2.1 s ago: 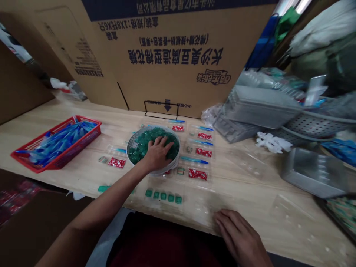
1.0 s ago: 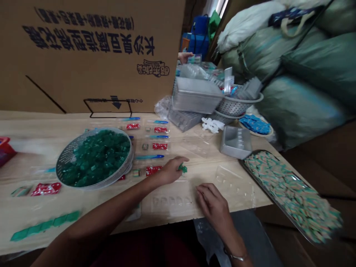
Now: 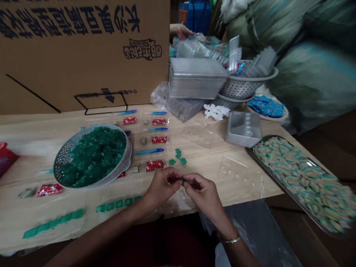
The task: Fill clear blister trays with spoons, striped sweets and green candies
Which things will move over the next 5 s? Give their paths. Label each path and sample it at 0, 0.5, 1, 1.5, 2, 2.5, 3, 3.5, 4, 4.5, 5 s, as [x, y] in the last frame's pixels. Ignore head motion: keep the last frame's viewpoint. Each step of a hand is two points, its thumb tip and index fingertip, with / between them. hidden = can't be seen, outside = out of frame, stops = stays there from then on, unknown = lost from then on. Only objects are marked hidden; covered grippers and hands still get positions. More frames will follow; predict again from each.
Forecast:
green square candy: [182, 179] [178, 186] [190, 196] stops
green square candy: [184, 161] [184, 161] [184, 161] [184, 161] [182, 162] [178, 171] [181, 164] [201, 158] [188, 163] [185, 173] [180, 176]
left hand: [182, 182]/[183, 181] [179, 187]/[178, 187] [174, 200]/[177, 197] [174, 203]/[178, 198] [168, 179]/[169, 180] [178, 175]/[176, 170] [180, 166]/[179, 166] [185, 165]/[184, 163] [189, 169]/[186, 166] [185, 178]/[183, 176] [183, 178]/[180, 174]
right hand: [185, 183]/[182, 180] [180, 189]/[179, 185] [195, 199]/[188, 195] [181, 173]/[175, 172] [188, 162]/[182, 163] [182, 173]/[182, 171] [182, 168]/[181, 161] [203, 158]/[204, 157] [190, 166]/[192, 163] [185, 177]/[187, 175] [182, 180]/[182, 178]

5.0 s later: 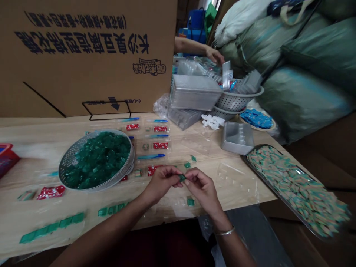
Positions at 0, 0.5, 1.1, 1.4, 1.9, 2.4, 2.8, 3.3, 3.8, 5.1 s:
green square candy: [182, 178] [182, 189] [183, 203] stops
green square candy: [187, 165] [187, 165] [187, 165] [184, 170] [173, 188] [164, 187] [168, 199] [181, 190] [172, 204] [172, 204]
green square candy: hidden hidden hidden hidden hidden [181, 169] [181, 169] [181, 169] [181, 169] [179, 178]
left hand: [185, 179]/[182, 176] [185, 193]/[179, 185] [169, 202]/[171, 201] [172, 192]/[172, 187] [177, 193]/[171, 190] [167, 192]/[162, 188] [172, 204]/[170, 200] [164, 207]/[164, 201] [160, 209]/[166, 205] [176, 178]/[172, 176]
right hand: [184, 181]/[184, 179] [185, 192]/[182, 187] [190, 189]/[184, 185] [185, 172]/[180, 168] [175, 191]/[169, 188] [185, 169]/[183, 171] [172, 195]/[170, 197] [180, 196]/[177, 194] [180, 190]/[175, 187] [176, 181]/[174, 175]

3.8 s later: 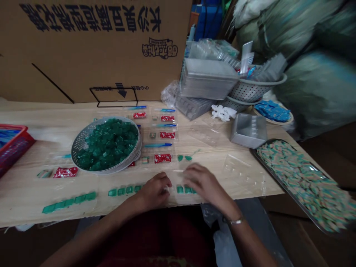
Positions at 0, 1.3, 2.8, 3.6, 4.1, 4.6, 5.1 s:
green square candy: [189, 158] [187, 166] [184, 168] [168, 171] [169, 170] [168, 173] [173, 180]
left hand: [166, 193]/[172, 190] [184, 165]/[180, 163] [109, 149]/[109, 150] [153, 171]/[156, 163] [166, 174]/[172, 173] [170, 171]/[167, 170] [174, 182]/[168, 179]
right hand: [186, 177]/[182, 174] [184, 168]/[182, 163] [183, 169]/[184, 168] [168, 171]/[172, 173] [170, 172]/[168, 174] [173, 175]/[171, 175] [173, 185]/[171, 177]

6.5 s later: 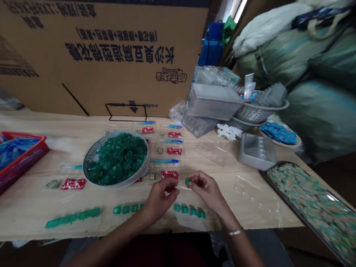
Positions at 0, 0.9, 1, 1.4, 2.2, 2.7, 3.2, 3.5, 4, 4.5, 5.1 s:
clear blister tray: [185, 211] [185, 211] [185, 211] [185, 211] [185, 211] [172, 208] [171, 213] [171, 214] [169, 209] [182, 209] [171, 208]
clear blister tray: [257, 200] [257, 200] [257, 200] [257, 200] [257, 200] [257, 200] [257, 200] [257, 200] [257, 200] [260, 204] [220, 199]
green square candy: [188, 182] [171, 195] [170, 196] [170, 196] [168, 206] [166, 206] [168, 209] [167, 207] [163, 206] [159, 206] [154, 205]
left hand: [179, 191]/[181, 186] [170, 198]/[172, 195] [168, 197]/[172, 197] [167, 199]/[170, 194] [155, 212]/[159, 209] [156, 210]/[164, 207] [169, 214]/[166, 210] [169, 216]/[167, 215] [151, 216]/[160, 206] [166, 222]/[175, 214] [127, 168]/[133, 158]
right hand: [189, 182]/[189, 180] [174, 197]/[173, 198] [174, 200]/[171, 200] [176, 201]/[173, 200] [170, 212]/[173, 211] [168, 210]/[169, 207] [165, 214]/[172, 215] [164, 214]/[171, 213] [166, 212]/[164, 209] [230, 195]/[227, 188] [204, 194]/[201, 191]

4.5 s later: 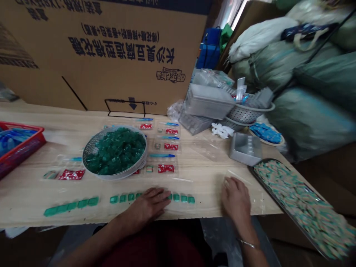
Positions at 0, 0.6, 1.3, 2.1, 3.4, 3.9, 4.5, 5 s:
clear blister tray: [176, 198] [167, 197] stops
clear blister tray: [245, 193] [211, 187] [209, 186] [204, 174] stops
green square candy: hidden hidden hidden [209, 186] [220, 182] [218, 179] [220, 176] [220, 176]
green square candy: hidden hidden hidden hidden hidden [197, 178] [207, 181] [208, 179]
left hand: [161, 210]/[169, 203] [125, 161]/[131, 151] [129, 157]/[133, 156] [210, 189]/[206, 186] [203, 191]/[202, 188] [200, 170]/[200, 176] [208, 176]/[206, 173] [152, 160]/[153, 158]
right hand: [220, 185]/[217, 180] [196, 184]/[194, 181] [205, 183]/[203, 179] [211, 188]/[207, 185] [216, 188]/[215, 186] [214, 183]/[211, 177] [199, 186]/[198, 184] [204, 185]/[203, 190]

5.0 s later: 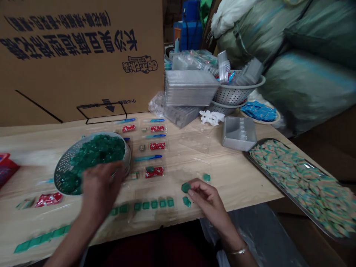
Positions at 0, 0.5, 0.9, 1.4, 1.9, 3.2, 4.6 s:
green square candy: [186, 188] [178, 185] [179, 186] [198, 172] [198, 171] [184, 172] [184, 172]
green square candy: [187, 201] [187, 201] [187, 201] [187, 201] [185, 202] [168, 197] hidden
left hand: [125, 171]/[129, 168] [180, 187]/[179, 181] [183, 193]/[180, 181] [178, 186]/[185, 187] [180, 192]/[184, 199] [168, 199]/[176, 196] [146, 170]/[150, 171]
right hand: [188, 190]/[188, 194] [183, 185]/[183, 188] [183, 194]/[181, 186] [202, 174]/[200, 175] [202, 177]/[199, 176] [174, 197]/[168, 192] [191, 177]/[186, 173]

